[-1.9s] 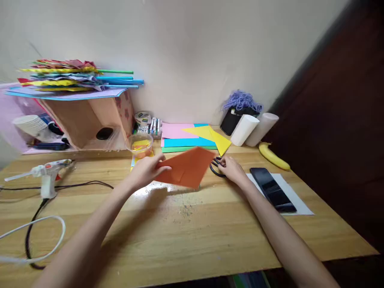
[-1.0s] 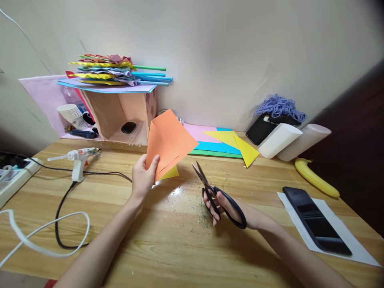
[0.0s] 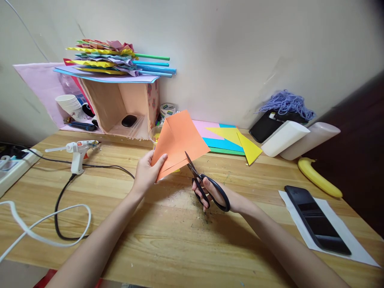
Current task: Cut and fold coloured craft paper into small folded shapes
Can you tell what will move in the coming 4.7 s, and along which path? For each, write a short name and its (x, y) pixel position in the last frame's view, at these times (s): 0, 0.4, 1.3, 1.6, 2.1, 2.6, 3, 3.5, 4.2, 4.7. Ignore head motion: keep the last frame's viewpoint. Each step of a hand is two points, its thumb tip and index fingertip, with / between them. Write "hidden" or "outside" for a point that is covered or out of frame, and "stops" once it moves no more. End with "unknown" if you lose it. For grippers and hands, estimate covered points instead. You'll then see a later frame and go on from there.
folded orange paper sheet: (179, 143) (178, 144) (177, 144) (177, 144) (177, 147) (180, 149) (180, 149) (183, 152) (178, 159) (179, 163)
left hand: (167, 156)/(165, 155) (166, 156)/(165, 154) (166, 156)/(165, 154) (166, 156)/(165, 155) (166, 156)/(166, 158) (170, 159)/(169, 161) (170, 159)/(168, 162) (174, 161)/(174, 163) (170, 158)/(172, 166) (172, 160)/(170, 169)
right hand: (203, 179)/(193, 191) (203, 180)/(195, 191) (199, 183)/(200, 192) (196, 184)/(200, 191) (195, 183)/(200, 190) (195, 185)/(198, 191) (192, 184)/(198, 189) (195, 184)/(196, 191) (191, 184)/(197, 190) (197, 183)/(193, 193)

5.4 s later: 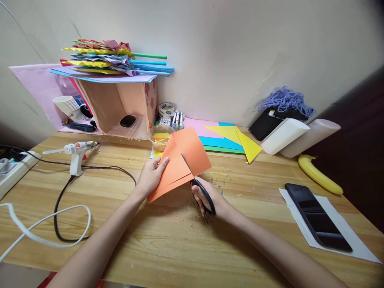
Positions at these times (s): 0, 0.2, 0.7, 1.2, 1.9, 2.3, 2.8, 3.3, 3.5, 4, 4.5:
folded orange paper sheet: (178, 163) (177, 165) (176, 168) (179, 173) (178, 175) (175, 180) (172, 193) (170, 194) (170, 195) (171, 197) (173, 200)
black scissors: (198, 186) (198, 186) (199, 189) (201, 186) (200, 185) (199, 186) (195, 193) (193, 192) stops
left hand: (170, 159)/(171, 167) (171, 160)/(172, 168) (171, 162)/(169, 169) (176, 165)/(176, 173) (176, 164)/(176, 172) (173, 161)/(173, 172) (170, 161)/(169, 173) (170, 161)/(165, 173) (171, 162)/(168, 175) (173, 162)/(167, 175) (175, 165)/(172, 177)
right hand: (191, 186)/(193, 192) (196, 184)/(192, 194) (202, 176)/(189, 198) (201, 178)/(198, 204) (193, 185)/(196, 194) (191, 187)/(195, 196) (190, 189)/(193, 206) (183, 194)/(190, 200) (187, 190)/(188, 203) (184, 191)/(186, 199) (185, 189)/(187, 198)

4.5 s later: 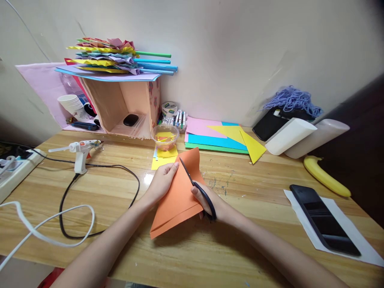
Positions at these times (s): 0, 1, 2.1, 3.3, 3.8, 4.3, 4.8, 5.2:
folded orange paper sheet: (177, 199) (179, 201) (179, 201) (193, 173) (174, 158) (155, 146) (151, 145) (155, 147)
black scissors: (198, 190) (198, 189) (198, 187) (215, 163) (207, 170) (200, 182) (198, 191) (198, 191)
left hand: (179, 164)/(176, 176) (181, 164)/(179, 176) (181, 164)/(179, 176) (202, 199)/(199, 200) (190, 175)/(187, 174) (177, 162)/(175, 161) (173, 159)/(171, 160) (177, 162)/(175, 162)
right hand: (189, 188)/(190, 198) (190, 188)/(189, 197) (190, 184)/(192, 193) (203, 165)/(209, 166) (192, 180)/(201, 175) (206, 178)/(189, 189) (201, 187)/(191, 198) (199, 187)/(189, 199)

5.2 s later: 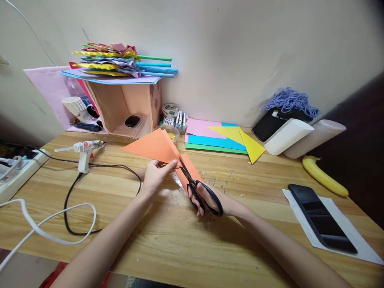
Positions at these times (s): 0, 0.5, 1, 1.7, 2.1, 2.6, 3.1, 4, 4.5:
folded orange paper sheet: (156, 147) (157, 149) (158, 150) (159, 147) (160, 147) (160, 149) (163, 151) (168, 155) (169, 156)
left hand: (178, 162)/(175, 161) (178, 161)/(176, 162) (176, 160)/(174, 160) (177, 160)/(173, 158) (178, 161)/(173, 159) (177, 161)/(172, 158) (181, 164)/(177, 163) (186, 167)/(182, 168) (179, 161)/(179, 162)
right hand: (198, 185)/(189, 197) (191, 188)/(193, 198) (187, 190)/(195, 194) (201, 183)/(192, 197) (197, 186)/(192, 199) (189, 189)/(192, 197) (196, 185)/(191, 200) (192, 185)/(190, 197) (188, 187)/(190, 195)

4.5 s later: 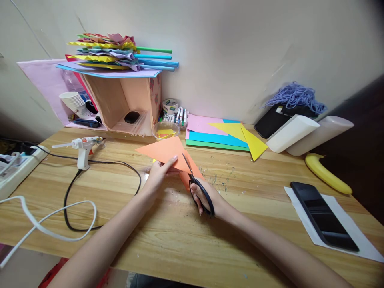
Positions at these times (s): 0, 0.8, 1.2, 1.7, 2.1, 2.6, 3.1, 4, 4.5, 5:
folded orange paper sheet: (169, 153) (170, 152) (169, 152) (169, 152) (172, 154) (174, 156) (173, 156) (178, 161) (177, 160) (180, 164)
left hand: (179, 158)/(179, 158) (182, 160)/(180, 164) (182, 160)/(180, 164) (182, 161)/(180, 165) (183, 162)/(181, 167) (184, 164)/(183, 167) (183, 163)/(183, 163) (184, 164)/(181, 159) (184, 164)/(182, 161) (186, 166)/(187, 164)
right hand: (189, 184)/(191, 193) (193, 185)/(190, 195) (194, 184)/(189, 195) (192, 184)/(191, 195) (191, 184)/(193, 195) (194, 182)/(192, 193) (193, 182)/(193, 192) (197, 180)/(195, 198) (194, 184)/(193, 194) (199, 181)/(193, 196)

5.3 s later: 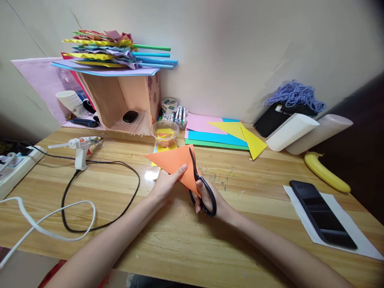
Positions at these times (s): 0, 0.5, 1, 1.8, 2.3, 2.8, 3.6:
folded orange paper sheet: (179, 164) (181, 165) (181, 165) (180, 166) (182, 168) (192, 172) (242, 144)
black scissors: (199, 183) (201, 183) (201, 182) (206, 175) (234, 166) (254, 167) (254, 167)
left hand: (185, 166)/(186, 164) (188, 168)/(189, 168) (187, 167)/(189, 167) (185, 167)/(186, 164) (188, 169)/(181, 182) (202, 182)/(199, 186) (193, 163)/(191, 158)
right hand: (195, 182)/(193, 192) (199, 182)/(195, 197) (197, 182)/(194, 191) (204, 169)/(198, 180) (234, 169)/(239, 171) (210, 185)/(209, 193) (242, 164)/(241, 175)

